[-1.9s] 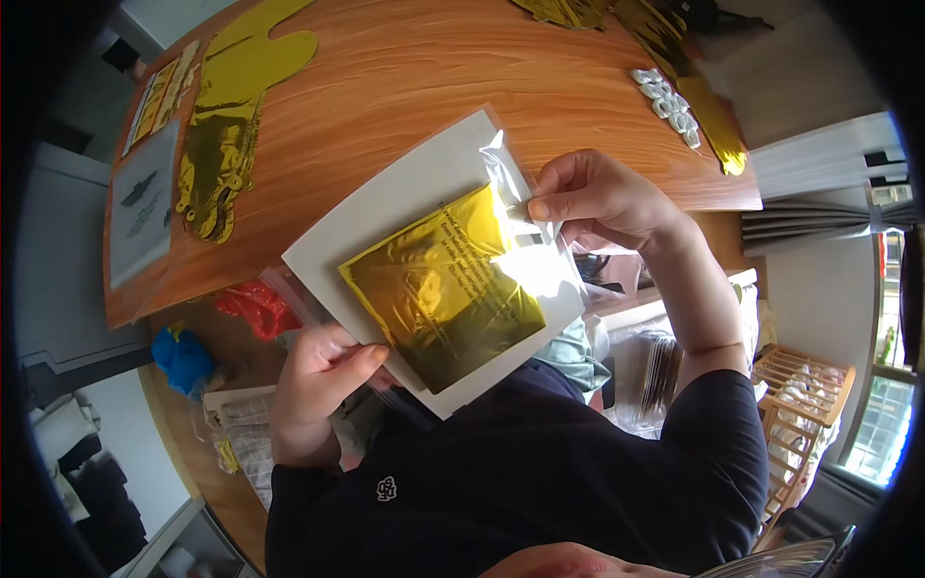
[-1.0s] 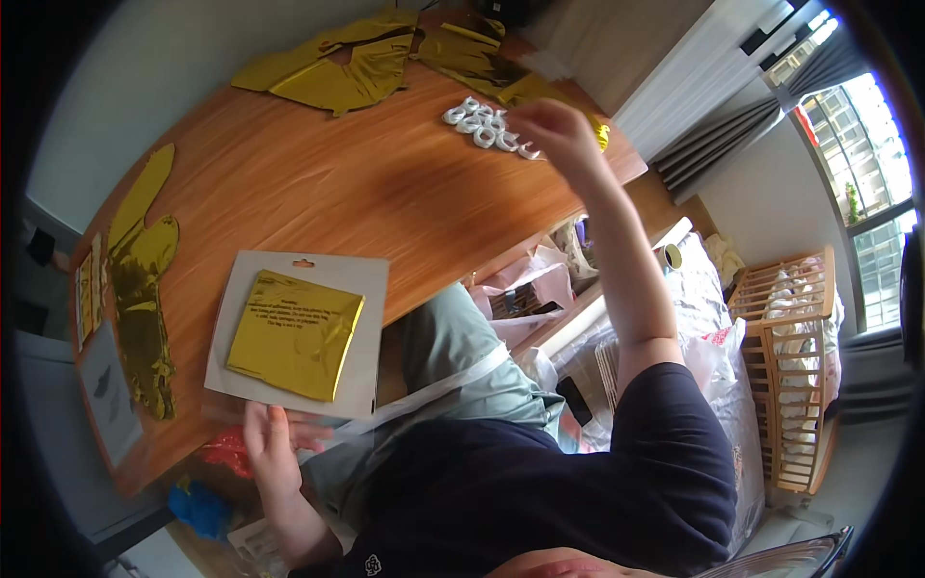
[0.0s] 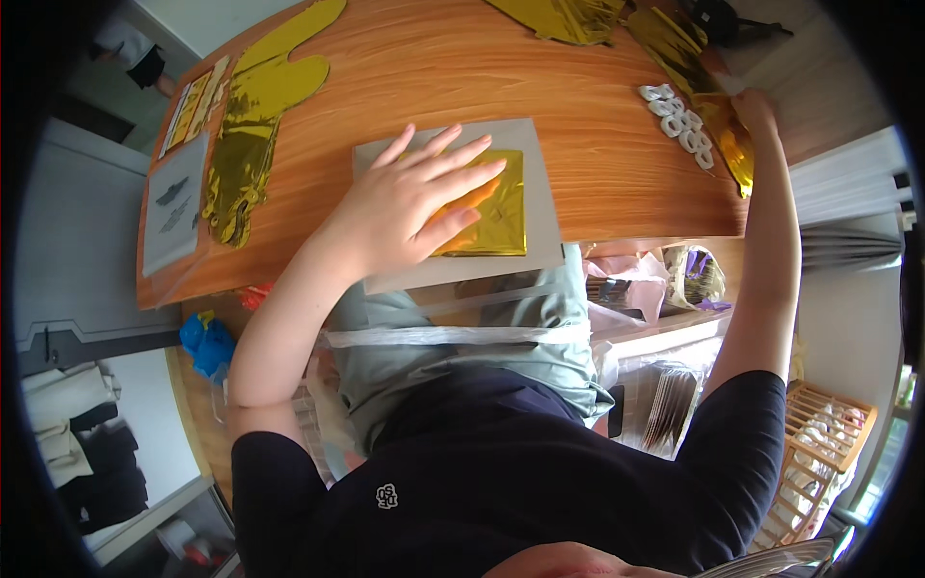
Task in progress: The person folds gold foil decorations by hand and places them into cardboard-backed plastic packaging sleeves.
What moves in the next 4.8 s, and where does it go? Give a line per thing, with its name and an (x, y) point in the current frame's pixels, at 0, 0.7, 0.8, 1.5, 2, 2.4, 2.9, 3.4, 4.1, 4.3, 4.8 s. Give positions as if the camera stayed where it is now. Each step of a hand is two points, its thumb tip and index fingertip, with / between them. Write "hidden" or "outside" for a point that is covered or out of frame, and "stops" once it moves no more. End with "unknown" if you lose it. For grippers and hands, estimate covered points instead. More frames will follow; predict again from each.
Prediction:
cardboard-backed plastic sleeve with folded gold foil: (460, 205) (461, 207) (449, 206) (447, 193) stops
clear plastic straw: hidden hidden (611, 202) (530, 199) (527, 196) hidden hidden hidden hidden hidden hidden
left hand: (473, 218)/(491, 165) (472, 243)/(494, 162) (472, 245)/(482, 158) (475, 220)/(472, 141) (482, 228)/(474, 145) unknown
right hand: (728, 93)/(731, 102) (703, 164)/(697, 164) (648, 216)/(645, 210) (558, 240)/(559, 229) (544, 220)/(552, 206) (539, 260)/(536, 230) (461, 311)/(468, 245) (457, 316)/(455, 245) (473, 316)/(460, 249) (473, 316)/(457, 249) (464, 311)/(452, 249)

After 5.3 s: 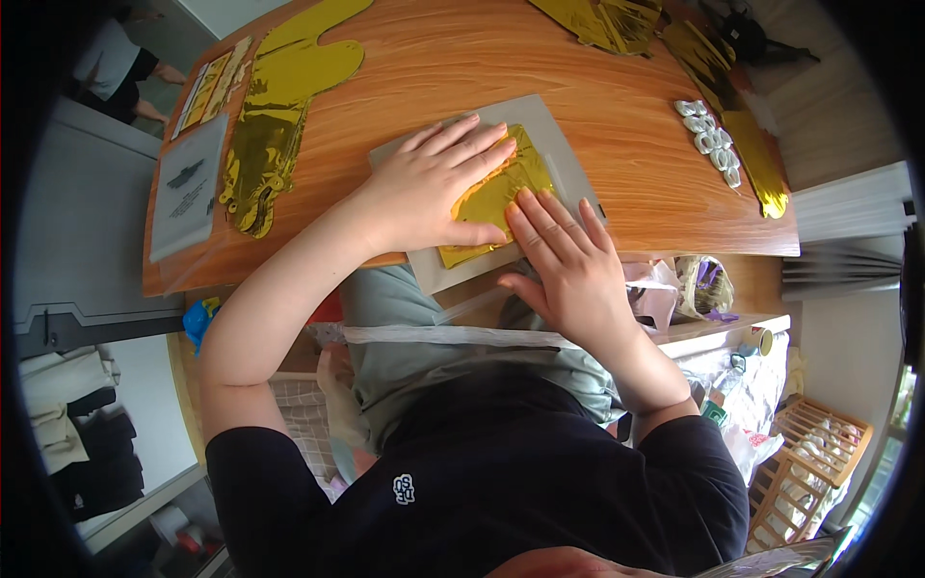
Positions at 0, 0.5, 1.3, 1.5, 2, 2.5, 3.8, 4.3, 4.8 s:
cardboard-backed plastic sleeve with folded gold foil: (488, 195) (491, 195) (488, 190) (479, 195) (494, 188) (491, 190) (502, 216) stops
left hand: (489, 233)/(509, 143) (493, 241)/(510, 134) (431, 175)/(454, 100) (336, 229)/(356, 249) (426, 283)/(431, 324) (426, 286)/(433, 324) (436, 311)/(422, 265) (427, 299)/(424, 271) (416, 282)/(415, 261)
right hand: (507, 277)/(514, 209) (513, 222)/(527, 129) (523, 203)/(539, 112) (538, 206)/(538, 150) (447, 316)/(443, 302) (451, 313)/(447, 304) (596, 297)/(601, 254) (590, 291)/(589, 270) (590, 279)/(602, 281)

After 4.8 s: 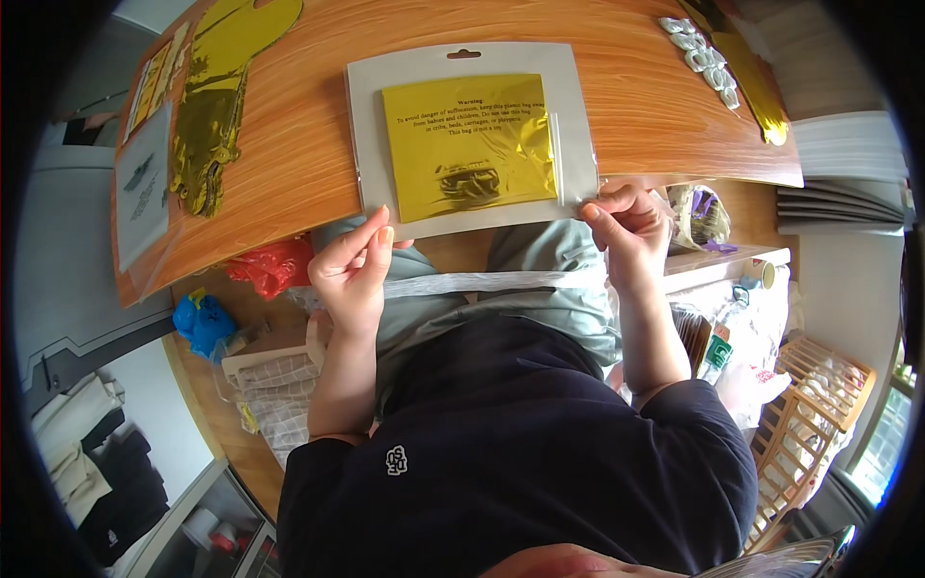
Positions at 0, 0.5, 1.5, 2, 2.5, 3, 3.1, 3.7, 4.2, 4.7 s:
cardboard-backed plastic sleeve with folded gold foil: (470, 142) (461, 164) (402, 193) (427, 204) (752, 313) (699, 352) (703, 356) (702, 369) stops
bundle of long white strips: (484, 282) (484, 282) (484, 282) (484, 282) (484, 282) (484, 282) (484, 282) (518, 296) (454, 348) hidden
clear plastic straw: (556, 156) (548, 189) (506, 214) hidden hidden hidden hidden hidden hidden hidden
left hand: (385, 232)/(381, 208) (355, 244)/(351, 215) (478, 259)/(459, 232) (294, 280)/(312, 248) (500, 405)/(549, 303) outside/(614, 566) outside/(630, 571) (431, 327)/(426, 293) (280, 410)/(272, 402) unknown
right hand: (582, 208)/(596, 210) (572, 230)/(576, 212) (531, 273)/(533, 266) (563, 265)/(586, 224) (760, 341)/(763, 337) (704, 362)/(708, 360) (695, 363)/(701, 361) (572, 304)/(575, 263) (641, 304)/(648, 290) unknown

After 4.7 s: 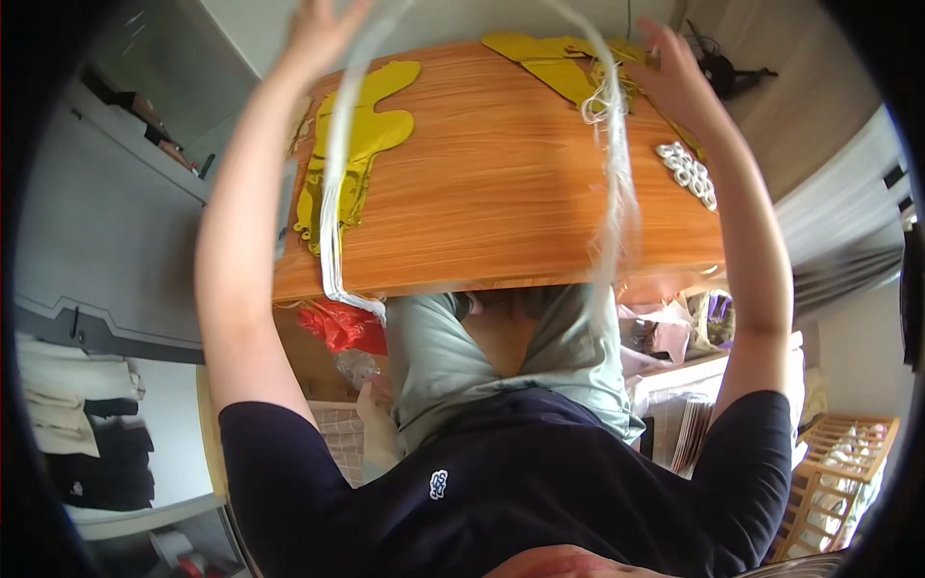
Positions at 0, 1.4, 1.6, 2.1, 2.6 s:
bundle of long white strips: (412, 4) (360, 99) stops
red plastic bag: (343, 327) (321, 338) (320, 338) (336, 334) (306, 329)
left hand: (315, 24)/outside (336, 351)/(334, 351) (349, 361)/(345, 358) (359, 353)/(340, 343) (342, 351)/(323, 338)
right hand: (603, 57)/(608, 21) (343, 346)/(334, 343) (352, 347)/(348, 341) (345, 360)/(346, 360) (338, 360)/(336, 355)

